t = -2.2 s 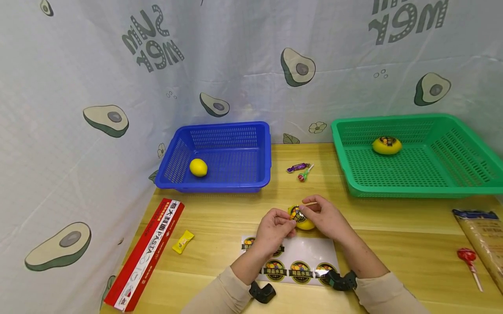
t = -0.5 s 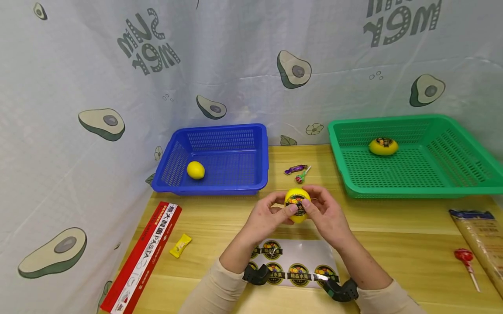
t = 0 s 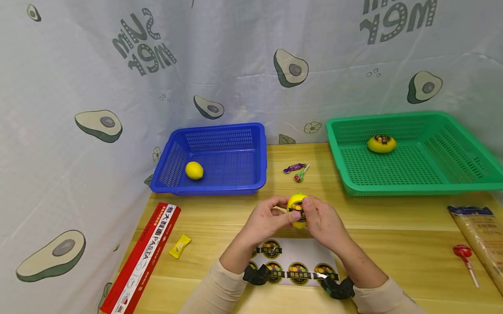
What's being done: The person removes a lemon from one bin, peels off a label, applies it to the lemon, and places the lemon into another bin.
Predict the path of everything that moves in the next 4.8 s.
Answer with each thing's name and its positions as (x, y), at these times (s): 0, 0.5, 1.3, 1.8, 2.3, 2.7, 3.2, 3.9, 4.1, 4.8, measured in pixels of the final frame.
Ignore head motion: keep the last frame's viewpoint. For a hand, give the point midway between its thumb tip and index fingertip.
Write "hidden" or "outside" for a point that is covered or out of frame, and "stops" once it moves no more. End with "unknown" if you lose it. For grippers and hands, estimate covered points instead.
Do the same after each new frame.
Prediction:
yellow lemon: (298, 210) (298, 209) (287, 218) (288, 218) (298, 218) (301, 209) (299, 211) (293, 213) (295, 214) (296, 218)
round black and gold label: (299, 211) (299, 210) (289, 224) (288, 222) (300, 219) (304, 209) (299, 211) (293, 212) (295, 213) (296, 218)
left hand: (309, 210) (307, 206) (305, 210) (295, 204) (306, 209) (309, 212) (312, 210) (310, 212) stops
right hand: (311, 205) (314, 201) (302, 212) (303, 211) (311, 207) (306, 204) (311, 205) (329, 200) (352, 201) (433, 183)

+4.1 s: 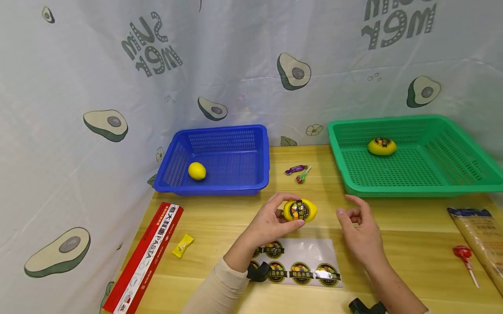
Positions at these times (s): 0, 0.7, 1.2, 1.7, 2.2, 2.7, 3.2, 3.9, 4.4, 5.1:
yellow lemon: (299, 211) (301, 215) (320, 201) (368, 169) (369, 172) (368, 178) (411, 150) stops
round black and gold label: (299, 210) (300, 214) (318, 201) (367, 168) (371, 172) hidden hidden (414, 147) stops
left hand: (312, 213) (312, 215) (329, 202) (377, 170) (380, 173) (381, 172) (350, 198) (241, 169) (204, 163) (204, 168)
right hand: (353, 202) (433, 185) (429, 186) (431, 186) (432, 187) (432, 186) (428, 188) (294, 200) (265, 181) (264, 183)

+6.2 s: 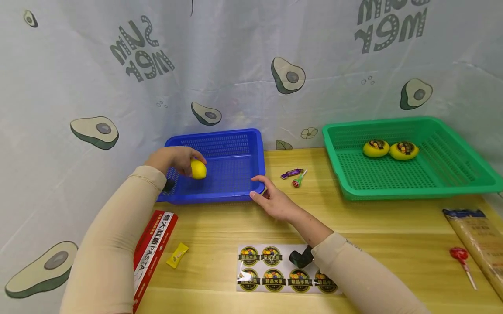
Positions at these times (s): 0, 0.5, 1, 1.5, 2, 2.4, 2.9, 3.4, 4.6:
yellow lemon: (197, 169) (206, 170) (223, 217) (272, 234) (298, 219) (297, 213) stops
round black and gold label: (271, 256) (271, 256) (271, 256) (271, 256) (271, 256) (271, 256) (271, 256) (271, 256) (283, 255)
white sheet of labels: (288, 268) (288, 268) (288, 268) (288, 268) (288, 268) (298, 266) (301, 259) (301, 261) (301, 264)
left hand: (205, 171) (217, 173) (235, 221) (286, 238) (311, 219) (290, 246) (294, 261) stops
right hand: (259, 187) (259, 187) (266, 184) (309, 226) (316, 251) (320, 252) (301, 245) (298, 246) (297, 251)

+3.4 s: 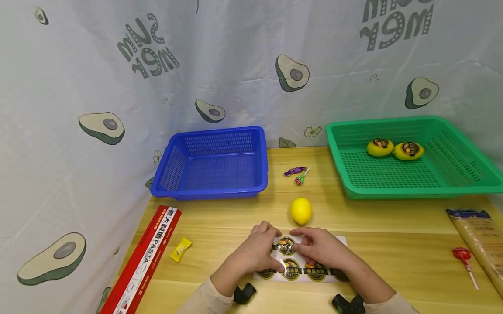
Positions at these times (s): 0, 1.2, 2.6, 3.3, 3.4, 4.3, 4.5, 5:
round black and gold label: (286, 246) (288, 252) (296, 236) (307, 206) (306, 206) (306, 204) (305, 204) (314, 200)
left hand: (293, 255) (294, 258) (289, 232) (302, 207) (301, 207) (301, 208) (301, 207) (309, 199)
right hand: (300, 244) (299, 248) (305, 237) (320, 210) (320, 209) (319, 210) (318, 211) (326, 195)

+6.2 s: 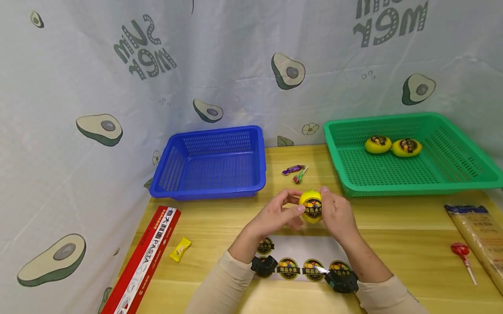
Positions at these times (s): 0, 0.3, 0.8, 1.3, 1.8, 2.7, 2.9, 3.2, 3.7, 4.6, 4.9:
yellow lemon: (311, 207) (299, 211) (300, 212) (303, 213) (302, 202) (303, 201) (303, 201) (299, 200) (297, 200) (291, 198) (289, 197)
round black and gold label: (313, 208) (301, 214) (304, 217) (304, 215) (303, 202) (307, 201) (307, 200) (301, 198) (301, 201) (293, 197) (291, 195)
left hand: (315, 203) (320, 213) (311, 208) (306, 206) (310, 200) (317, 203) (315, 206) (312, 203) (308, 202) (305, 197) (303, 197)
right hand: (329, 193) (317, 191) (316, 189) (317, 189) (320, 190) (326, 196) (325, 196) (321, 196) (316, 195) (376, 192) (422, 186)

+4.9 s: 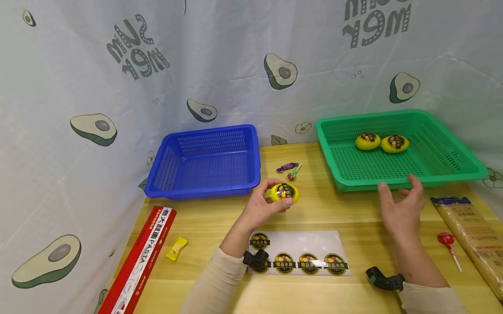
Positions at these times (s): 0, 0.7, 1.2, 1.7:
yellow lemon: (284, 194) (284, 196) (332, 168) (363, 160)
round black and gold label: (285, 192) (284, 194) (332, 167) (363, 159)
left hand: (297, 194) (297, 195) (347, 169) (376, 162)

